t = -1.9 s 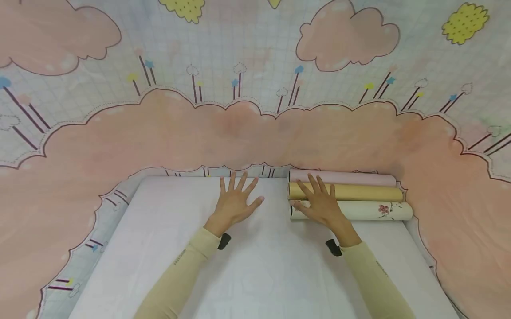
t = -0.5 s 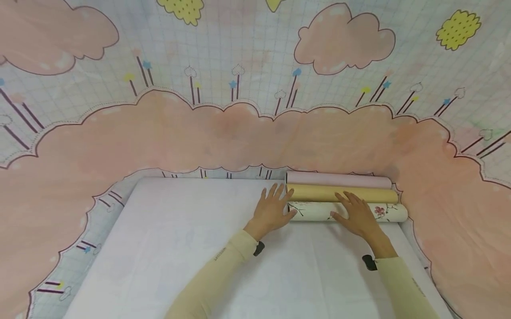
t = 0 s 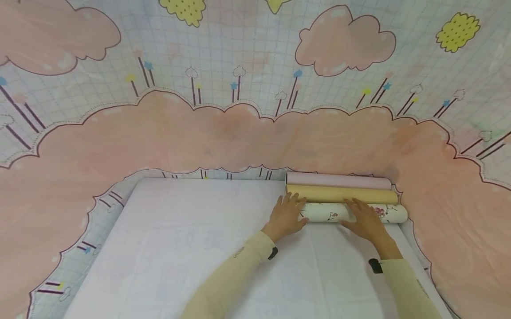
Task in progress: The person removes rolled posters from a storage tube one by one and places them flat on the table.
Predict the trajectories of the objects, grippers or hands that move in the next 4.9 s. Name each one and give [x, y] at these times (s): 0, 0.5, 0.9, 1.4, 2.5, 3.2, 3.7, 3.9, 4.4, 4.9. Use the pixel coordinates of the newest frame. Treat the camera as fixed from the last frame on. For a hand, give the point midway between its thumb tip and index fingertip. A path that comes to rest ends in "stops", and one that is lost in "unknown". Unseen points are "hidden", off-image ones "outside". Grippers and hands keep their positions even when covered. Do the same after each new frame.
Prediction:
white floral poster tube: [347, 213] [347, 213] [348, 214] [347, 216] [335, 217] [316, 223] [304, 228] stops
left hand: [301, 208] [306, 214] [307, 215] [308, 213] [290, 214] [268, 221] [257, 227] [256, 227] [254, 224] [229, 214]
right hand: [336, 210] [341, 213] [343, 214] [347, 216] [333, 217] [313, 223] [302, 228] [301, 228] [299, 228] [277, 221]

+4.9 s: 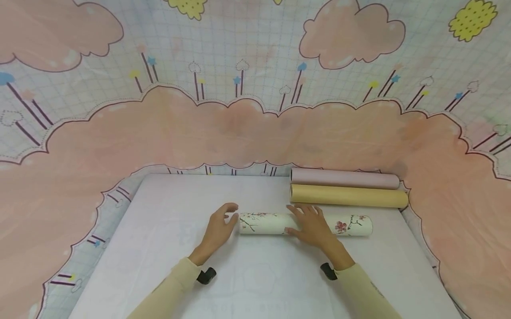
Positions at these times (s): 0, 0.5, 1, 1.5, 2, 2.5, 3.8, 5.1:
glossy poster with two group photos: hidden hidden hidden hidden hidden [237, 224] [227, 224] [222, 224]
left hand: [233, 210] [233, 218] [236, 220] [237, 220] [236, 222] [232, 223] [214, 224] [204, 222]
right hand: [281, 218] [263, 221] [263, 223] unknown

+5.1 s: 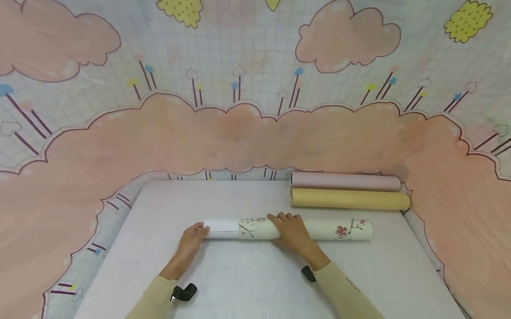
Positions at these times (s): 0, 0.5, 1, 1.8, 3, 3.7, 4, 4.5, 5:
white floral poster tube: [306, 229] [306, 229] [305, 230] [310, 230] [336, 229] [360, 230] [363, 229] [363, 225] [361, 223]
glossy poster with two group photos: [222, 229] [217, 229] [213, 228] [208, 227] [206, 224] [204, 218] [204, 216] [206, 216] [209, 215]
left hand: [204, 227] [193, 227] [184, 227] [173, 225] [150, 227] [149, 224] [150, 223] [151, 223] [154, 221]
right hand: [265, 228] [265, 228] [265, 228] [267, 229] [292, 226] [315, 228] [320, 226] [320, 222] [312, 218]

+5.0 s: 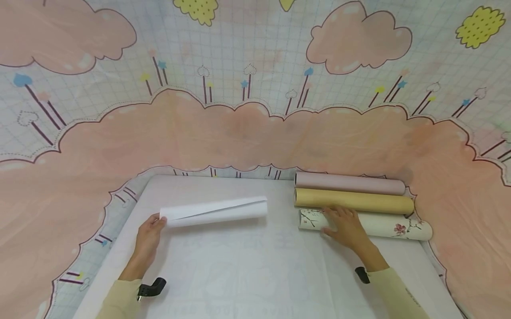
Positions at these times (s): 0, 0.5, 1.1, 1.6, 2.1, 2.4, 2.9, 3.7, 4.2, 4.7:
glossy poster with two group photos: [214, 212] [230, 213] [246, 216] [250, 222] [257, 230] [258, 227] [258, 220] [261, 213] [262, 219] [260, 219]
left hand: [161, 215] [173, 207] [195, 200] [204, 200] [207, 203] [205, 200] [208, 198] [224, 211] [224, 216] [221, 214]
right hand: [316, 218] [299, 213] [270, 224] [264, 223] [274, 216] [276, 217] [285, 215] [287, 215] [288, 219] [289, 215]

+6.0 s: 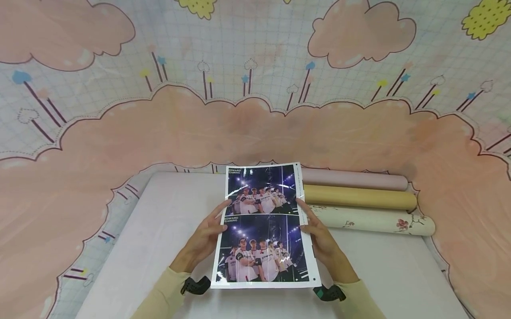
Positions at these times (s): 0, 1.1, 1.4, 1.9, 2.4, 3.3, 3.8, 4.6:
glossy poster with two group photos: [262, 217] [250, 219] [243, 217] [227, 214] [213, 213] [198, 210] stops
left hand: [223, 212] [211, 213] [205, 212] [189, 210] [175, 208] [163, 207] [161, 208] [159, 205]
right hand: [293, 213] [284, 212] [276, 211] [260, 211] [244, 210] [229, 208] stops

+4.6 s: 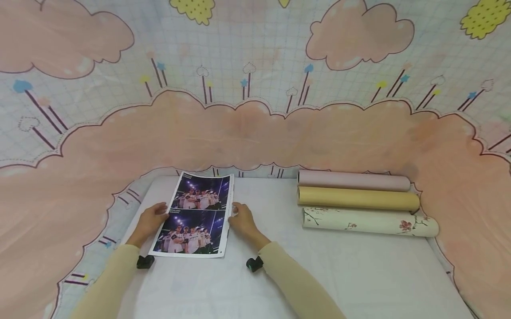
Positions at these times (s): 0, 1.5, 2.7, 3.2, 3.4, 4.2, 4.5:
left hand: [160, 209] [204, 205] [262, 208] [279, 200] [282, 200] [291, 194] [295, 197]
right hand: [227, 211] [271, 214] [313, 208] [323, 200] [327, 198] [332, 193] [332, 193]

